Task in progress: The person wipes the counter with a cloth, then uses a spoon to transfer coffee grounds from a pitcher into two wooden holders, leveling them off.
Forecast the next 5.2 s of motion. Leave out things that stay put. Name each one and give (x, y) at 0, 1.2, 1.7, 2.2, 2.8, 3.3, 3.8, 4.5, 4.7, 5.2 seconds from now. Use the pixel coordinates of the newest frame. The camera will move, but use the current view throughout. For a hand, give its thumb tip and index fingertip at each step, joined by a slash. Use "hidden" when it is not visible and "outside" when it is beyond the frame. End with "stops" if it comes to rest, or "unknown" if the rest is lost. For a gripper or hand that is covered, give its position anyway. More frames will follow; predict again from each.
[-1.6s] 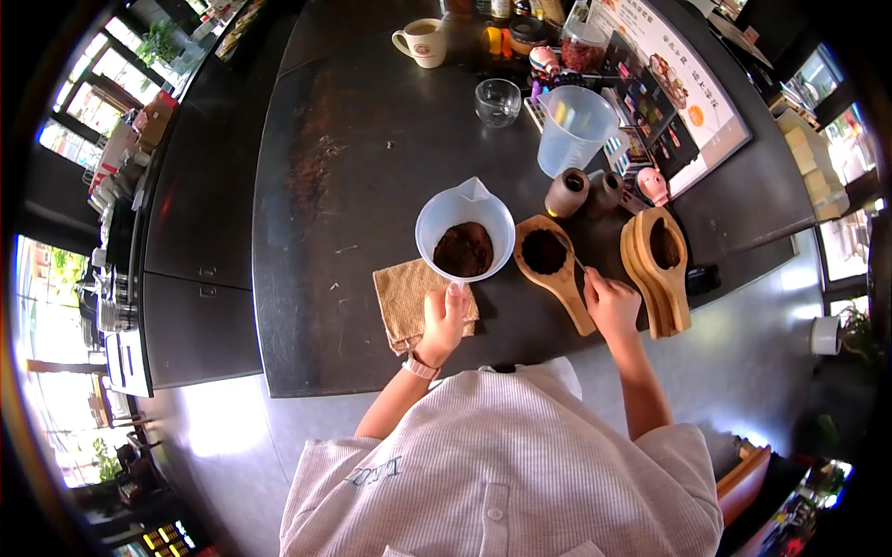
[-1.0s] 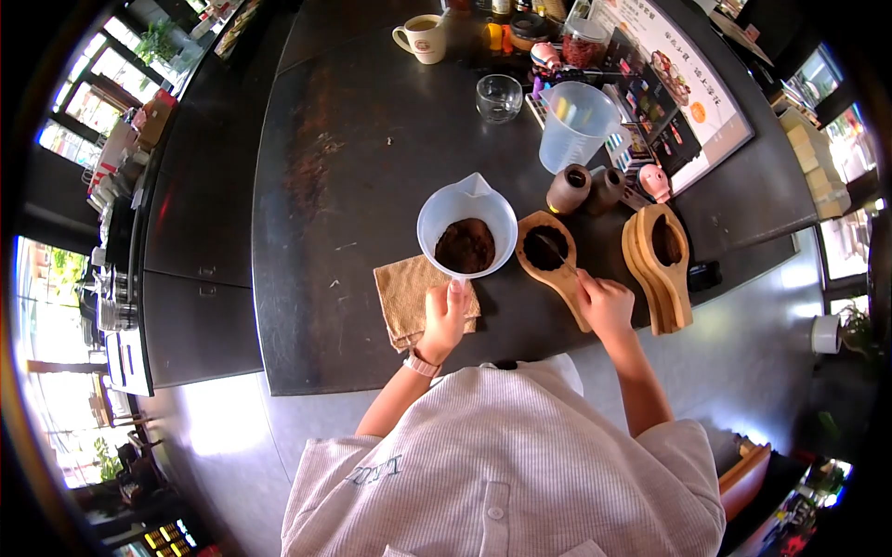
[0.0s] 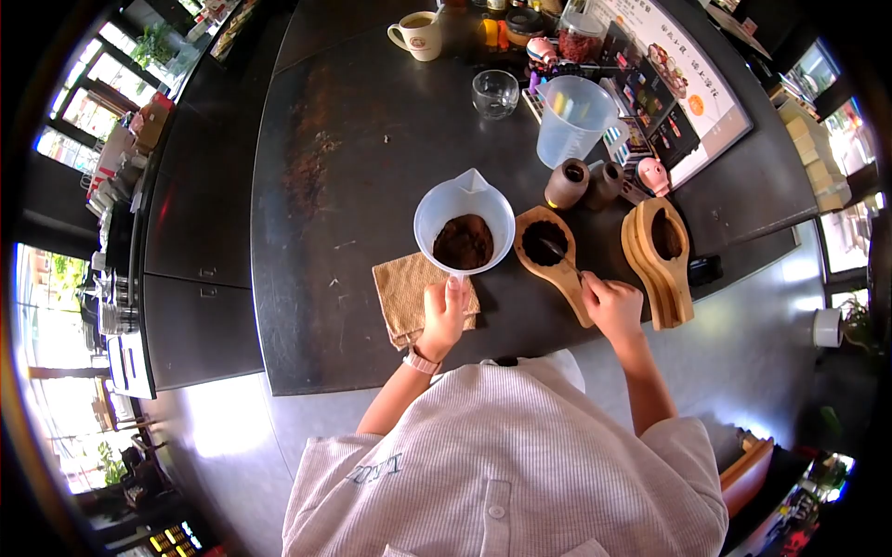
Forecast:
translucent plastic pitcher of coffee grounds: (464, 226) (496, 248) (493, 265) (494, 257) (485, 246) (488, 246) (495, 229) (471, 205) (462, 194) (463, 193)
small metal spoon: (566, 260) (526, 258) (526, 257) (526, 256) (522, 241) (515, 247) (546, 224) (589, 240) (584, 246) (574, 246)
left hand: (452, 276)/(461, 306) (505, 302)/(497, 321) (521, 325)/(509, 334) (505, 313)/(494, 328) (493, 298)/(487, 318) (494, 297)/(488, 317) (496, 276)/(488, 304) (454, 246)/(470, 276) (462, 235)/(475, 262) (438, 271)/(432, 255)
right hand: (589, 283)/(589, 279) (565, 275)/(569, 271) (516, 274)/(532, 278) (541, 246)/(560, 260) (542, 233)/(561, 245) (530, 238)/(550, 251) (576, 220)/(597, 245) (608, 236)/(619, 258) (600, 241)/(610, 261) (587, 247)/(598, 266)

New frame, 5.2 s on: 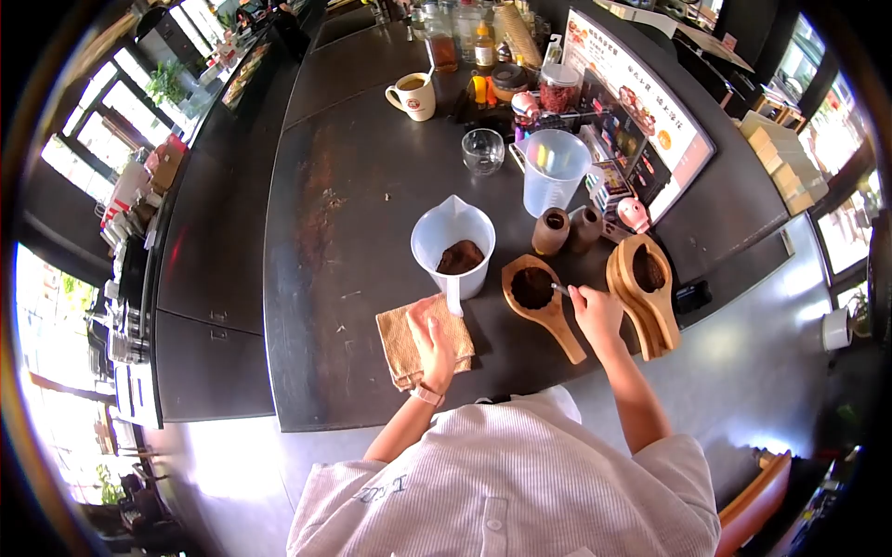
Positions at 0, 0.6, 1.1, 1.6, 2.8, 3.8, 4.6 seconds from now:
small metal spoon: (559, 288) (555, 291) (553, 293) (553, 294) (558, 289) (549, 308) (558, 299)
left hand: (433, 316)/(428, 302) (448, 337)/(430, 316) stops
right hand: (571, 288)/(583, 305) (565, 297)/(573, 301) (564, 300)/(571, 297) (567, 308)/(571, 300) (574, 304)/(578, 299) (566, 317)/(572, 317) (576, 309)/(583, 309)

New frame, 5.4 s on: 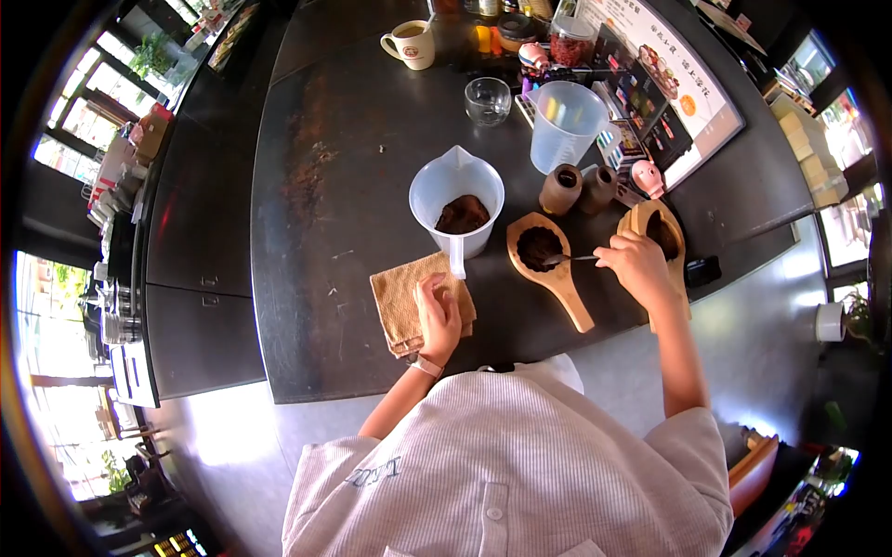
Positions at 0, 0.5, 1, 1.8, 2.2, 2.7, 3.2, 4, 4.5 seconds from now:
small metal spoon: (576, 258) (569, 246) (572, 243) (572, 240) (577, 233) (572, 248) (563, 257) (567, 264) (561, 260)
right hand: (603, 264)/(606, 257) (592, 245)/(595, 244) (593, 246)/(601, 246) (591, 247)/(600, 250) (594, 245)/(602, 249) (587, 259)/(593, 262) (580, 269)/(584, 265) (586, 275)/(590, 279) (576, 269)/(583, 275)

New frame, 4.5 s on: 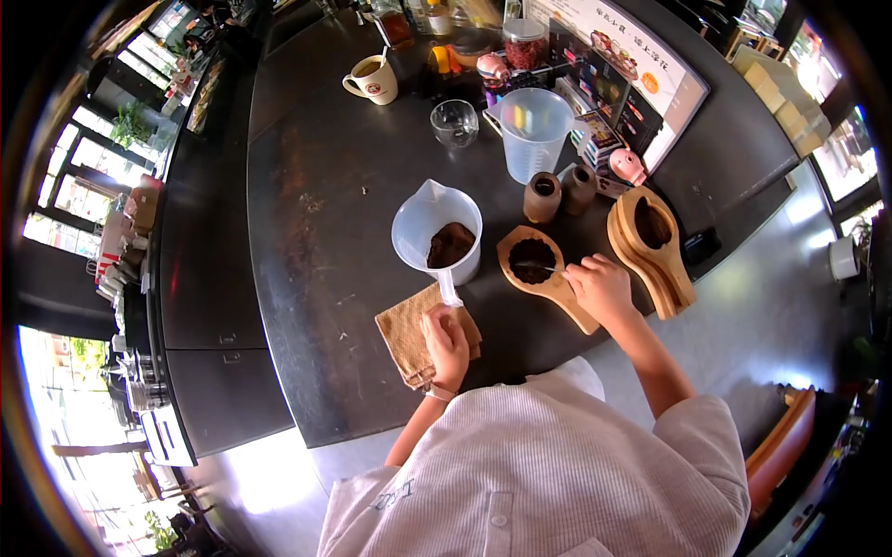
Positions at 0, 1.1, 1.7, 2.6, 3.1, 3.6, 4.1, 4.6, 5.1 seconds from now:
small metal spoon: (552, 269) (559, 253) (561, 250) (559, 260) (563, 273) (552, 273) (590, 260) (613, 270) (562, 291)
wooden paddle-shaped holder with coffee grounds: (538, 272) (538, 272) (538, 272) (538, 272) (538, 272) (538, 272) (538, 272) (536, 271) (518, 283)
left hand: (452, 324)/(447, 311) (452, 324)/(447, 310) (452, 324)/(447, 311) (451, 326)/(448, 311) (488, 352)/(493, 344) (520, 370)/(528, 364) (560, 326)/(540, 302) (568, 295)/(523, 282) (527, 326)/(492, 290)
right hand: (568, 275)/(576, 279) (576, 259)/(583, 264) (579, 259)/(588, 266) (578, 271)/(584, 272) (578, 290)/(578, 284) (568, 292)/(568, 287) (599, 285)/(592, 306) (629, 289)/(625, 297) (587, 300)/(574, 285)

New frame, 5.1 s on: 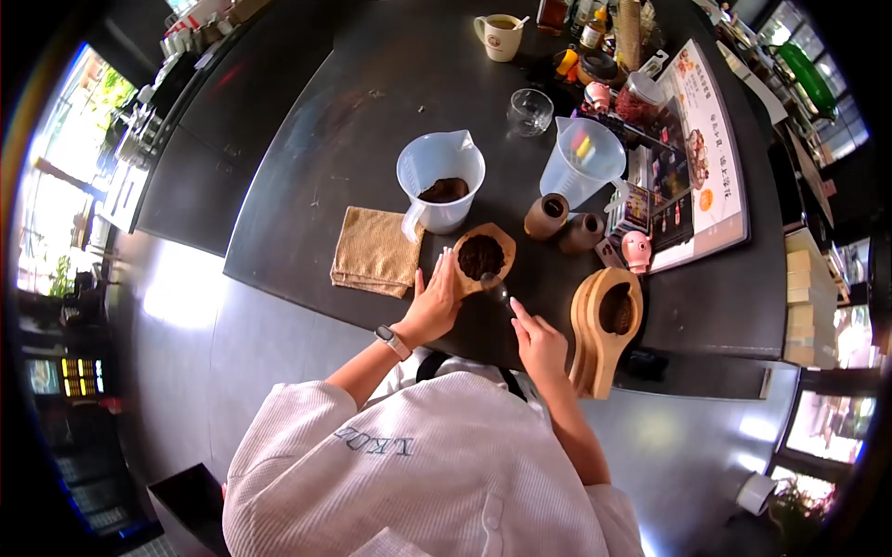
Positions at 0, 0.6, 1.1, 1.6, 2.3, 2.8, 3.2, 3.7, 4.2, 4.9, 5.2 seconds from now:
small metal spoon: (503, 298) (495, 287) (493, 281) (502, 275) (513, 275) (508, 281) (505, 279) (502, 274) (511, 276) (512, 283) (539, 280)
right hand: (517, 322)/(516, 302) (508, 306)/(502, 290) (505, 299)/(500, 286) (509, 295)/(507, 280) (516, 298)/(516, 282) (509, 302)/(513, 287) (506, 303)/(508, 285) (504, 296)/(505, 280) (513, 294)/(514, 280) (517, 304)/(519, 291) (543, 300)/(547, 289)

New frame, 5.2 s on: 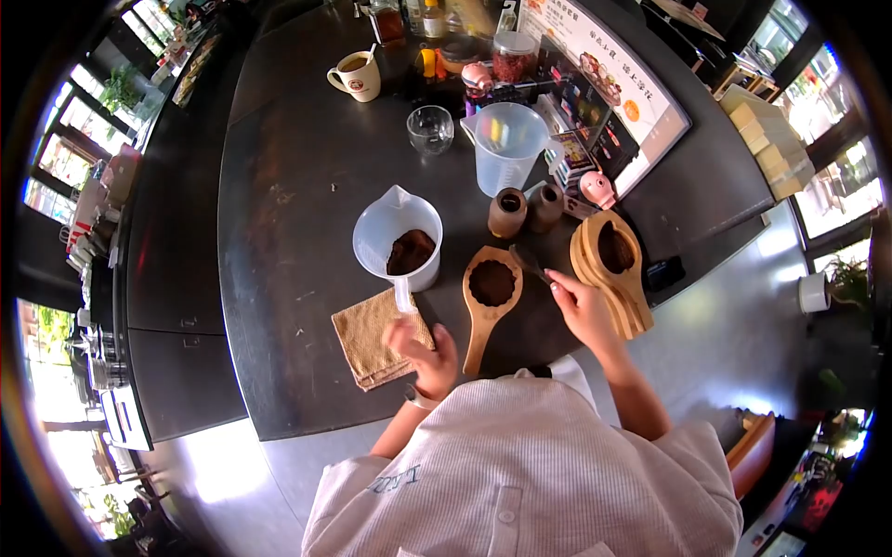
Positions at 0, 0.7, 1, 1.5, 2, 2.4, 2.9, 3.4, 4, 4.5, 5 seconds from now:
translucent plastic pitcher of coffee grounds: (399, 241) (439, 260) (436, 273) (436, 261) (437, 261) (442, 263) (445, 260) (444, 260) (410, 240) stops
small metal spoon: (539, 273) (508, 264) (494, 259) (467, 252) (475, 249) (482, 256) (490, 252) (490, 251) (536, 271) (519, 281) (517, 278)
left hand: (437, 328)/(412, 315) (484, 320)/(477, 321) (490, 331)/(479, 333) (466, 322)/(454, 338) (464, 320)/(453, 341) (468, 322)/(456, 340) (471, 320)/(458, 339) (471, 320)/(460, 337) (440, 295)/(448, 303) (426, 341)/(422, 327) (430, 347)/(419, 333)
right hand: (554, 286)/(550, 275) (463, 256)/(462, 251) (459, 280)/(457, 285) (487, 248)/(487, 245) (491, 248)/(493, 248) (500, 253)/(503, 253) (509, 252)/(512, 255) (512, 253)/(512, 251) (553, 276)/(552, 270) (535, 289)/(534, 280) (539, 293)/(536, 283)

